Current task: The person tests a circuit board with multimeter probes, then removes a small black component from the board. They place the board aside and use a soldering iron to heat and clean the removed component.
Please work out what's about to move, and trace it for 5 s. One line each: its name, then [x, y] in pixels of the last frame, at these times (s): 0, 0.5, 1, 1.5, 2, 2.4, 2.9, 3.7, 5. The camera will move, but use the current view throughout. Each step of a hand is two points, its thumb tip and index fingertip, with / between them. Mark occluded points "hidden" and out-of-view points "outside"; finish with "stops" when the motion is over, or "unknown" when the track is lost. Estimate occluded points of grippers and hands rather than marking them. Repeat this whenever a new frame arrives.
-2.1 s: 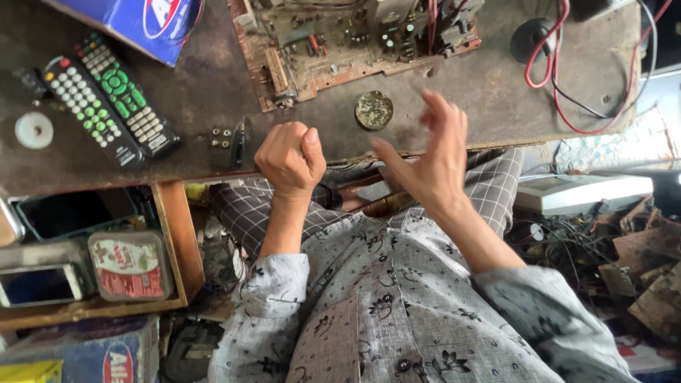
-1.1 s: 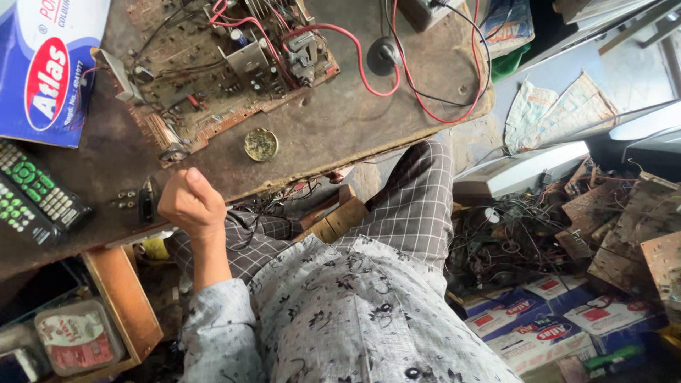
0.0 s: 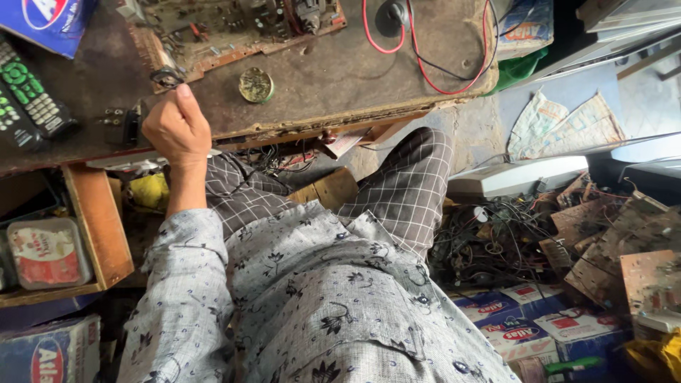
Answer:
small black RCA jack block: [121, 124] [121, 124] [121, 124] [121, 124] [121, 124] [121, 124] [123, 120] [150, 207] [164, 169]
yellow-handled soldering iron: hidden hidden hidden hidden hidden hidden [452, 185] [331, 133] [358, 137]
left hand: [183, 82]/[188, 109] [173, 92]/[184, 117] [178, 103]/[187, 128] [184, 99]/[198, 120] [130, 253]/[156, 270] [109, 262]/[131, 278] [144, 120]/[106, 109] [157, 211]/[155, 201] [177, 174]/[157, 152]
right hand: [615, 194]/outside [582, 132]/[675, 70] outside outside [312, 130]/[315, 126] [301, 122]/[293, 132] [443, 204]/[437, 189] [344, 141]/[343, 125] [372, 136]/[373, 130]

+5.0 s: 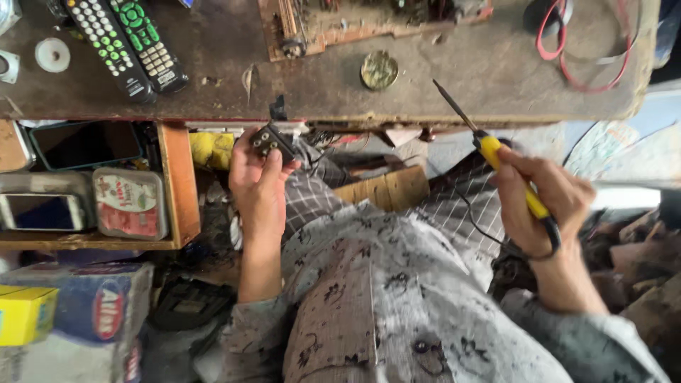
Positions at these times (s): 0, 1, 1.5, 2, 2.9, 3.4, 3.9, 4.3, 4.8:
small black RCA jack block: [272, 145] [331, 56] [334, 57] [335, 56] [331, 59] [355, 91] [381, 106] stops
yellow-handled soldering iron: [491, 149] [443, 123] [438, 119] [436, 115] [497, 135] [505, 178] [491, 184] [480, 185] [483, 182]
left hand: [277, 149]/[259, 122] [337, 62]/[323, 25] [341, 63]/[327, 26] [341, 64]/[326, 26] [335, 64]/[323, 28] [358, 98]/[345, 72] [380, 117]/[369, 93] [373, 121]/[361, 98] [377, 121]/[363, 99]
right hand: [510, 152]/[511, 145] [463, 137]/[458, 128] [458, 134]/[452, 122] [455, 131]/[451, 121] [522, 149]/[513, 148] [522, 223]/[512, 198] [486, 201]/[503, 183] [482, 204]/[492, 181] [484, 202]/[495, 179]

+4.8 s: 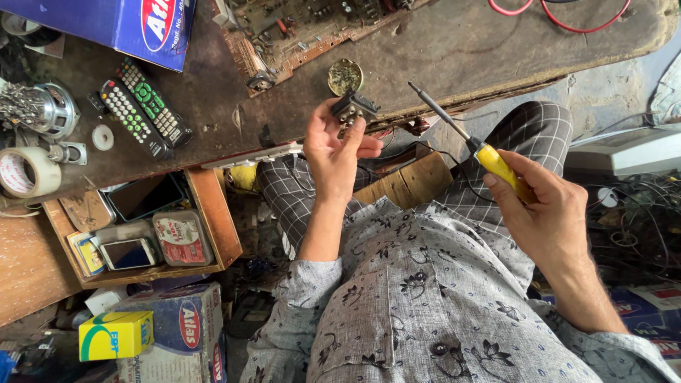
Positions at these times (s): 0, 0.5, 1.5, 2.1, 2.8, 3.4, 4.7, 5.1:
small black RCA jack block: [354, 109] [352, 108] [348, 116] [352, 118] [341, 112] [340, 141] [326, 136] [331, 138]
yellow-handled soldering iron: [486, 156] [489, 155] [468, 169] [468, 169] [479, 160] [466, 161] [452, 171] [452, 172]
left hand: [360, 121]/[344, 102] [338, 121]/[337, 109] [364, 130]/[331, 94] [367, 132]/[335, 96] [323, 121]/[339, 107] [308, 118]/[347, 136] [310, 120]/[321, 109] [316, 122]/[323, 105]
right hand: [490, 178]/[501, 150] [492, 177]/[503, 150] [480, 187]/[484, 162] [478, 185]/[482, 161] [492, 176]/[499, 155] [477, 178]/[481, 155] [465, 190]/[466, 167] [464, 190]/[466, 168]

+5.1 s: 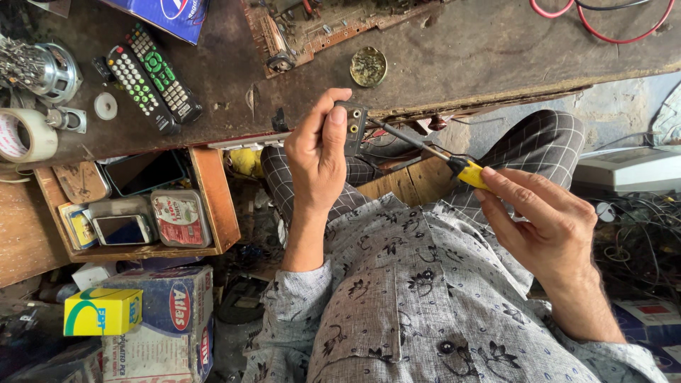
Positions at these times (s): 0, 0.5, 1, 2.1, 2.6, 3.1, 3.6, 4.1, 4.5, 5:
small black RCA jack block: [352, 128] [356, 128] [341, 119] [352, 119] [349, 120] [355, 120] [334, 108] [340, 103] [346, 104] [357, 106]
yellow-handled soldering iron: [470, 173] [469, 171] [476, 170] [467, 164] [472, 172] [467, 171] [482, 165] [479, 173] stops
left hand: [340, 111]/[347, 93] [348, 113]/[349, 93] [323, 117]/[334, 93] [342, 116]/[344, 88] [342, 115]/[339, 88] [348, 118]/[346, 91] [323, 111]/[326, 84] [355, 128]/[331, 77] [361, 130]/[338, 77] [372, 130]/[350, 81]
right hand: [480, 192]/[486, 170] [479, 192]/[484, 169] [484, 187]/[489, 167] [479, 183]/[482, 165] [482, 190]/[489, 168] [476, 188]/[481, 165] [491, 182]/[497, 161] [490, 192]/[498, 169] [483, 191]/[492, 169] [485, 190]/[493, 169]

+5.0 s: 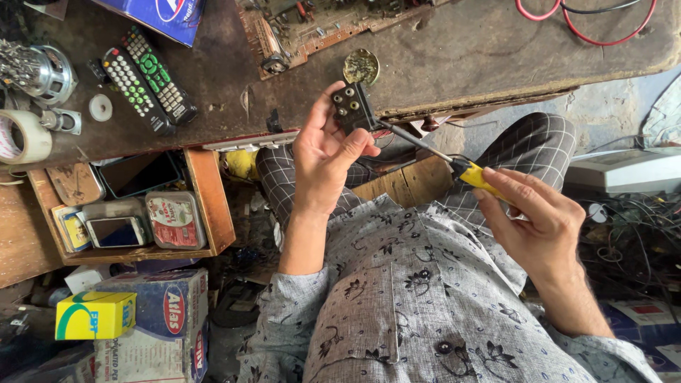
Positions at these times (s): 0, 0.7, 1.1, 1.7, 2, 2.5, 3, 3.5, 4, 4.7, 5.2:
small black RCA jack block: [352, 107] [399, 101] [402, 101] [400, 96] [396, 99] [391, 96] [401, 105] stops
yellow-handled soldering iron: [472, 174] [491, 175] [492, 175] [497, 166] [527, 159] [523, 163] [507, 171] [496, 165] [495, 167] [493, 173] [487, 171]
left hand: [367, 131]/[345, 82] [413, 124]/[389, 78] [415, 123]/[391, 77] [414, 116]/[390, 77] [412, 117]/[384, 77] [392, 110]/[387, 89] [408, 112]/[398, 95] [411, 115]/[400, 92] stops
right hand: [479, 191]/[487, 170] [493, 188]/[501, 165] [496, 189]/[505, 167] [498, 179]/[511, 161] [530, 175]/[549, 155] [524, 181]/[544, 159] [513, 189]/[525, 165] [500, 184]/[509, 161] [500, 187]/[508, 164] [499, 193]/[505, 170] [490, 188]/[497, 169]

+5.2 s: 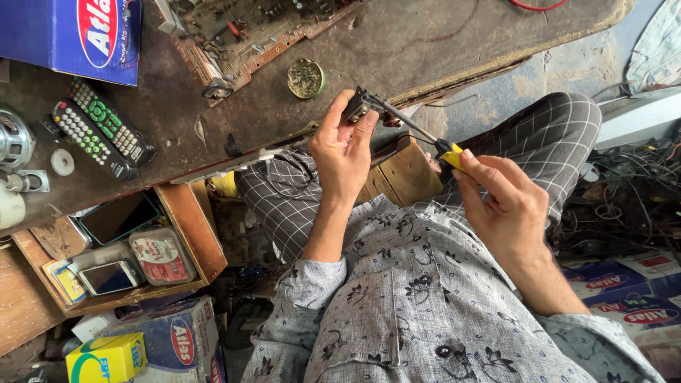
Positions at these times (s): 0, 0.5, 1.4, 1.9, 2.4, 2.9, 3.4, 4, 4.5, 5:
small black RCA jack block: [360, 106] [358, 105] [358, 102] [357, 105] [356, 109] [356, 101] [352, 103] [348, 101] [333, 103] [333, 101]
yellow-handled soldering iron: [453, 156] [451, 156] [467, 120] [468, 146] [464, 150] [452, 146] [484, 139] [498, 145] stops
left hand: [373, 115]/[354, 92] [372, 112]/[354, 90] [366, 103]/[349, 84] [366, 114]/[352, 88] [370, 120]/[356, 93] [367, 110]/[351, 88] [356, 110]/[344, 87] [339, 114]/[336, 97] [349, 116]/[316, 80] [350, 116]/[318, 83]
right hand: [459, 172]/[462, 153] [460, 175]/[461, 147] [464, 142]/[470, 125] [480, 161]/[482, 135] [476, 165]/[476, 139] [464, 157]/[467, 134] [492, 156]/[502, 131] [501, 164]/[512, 140] stops

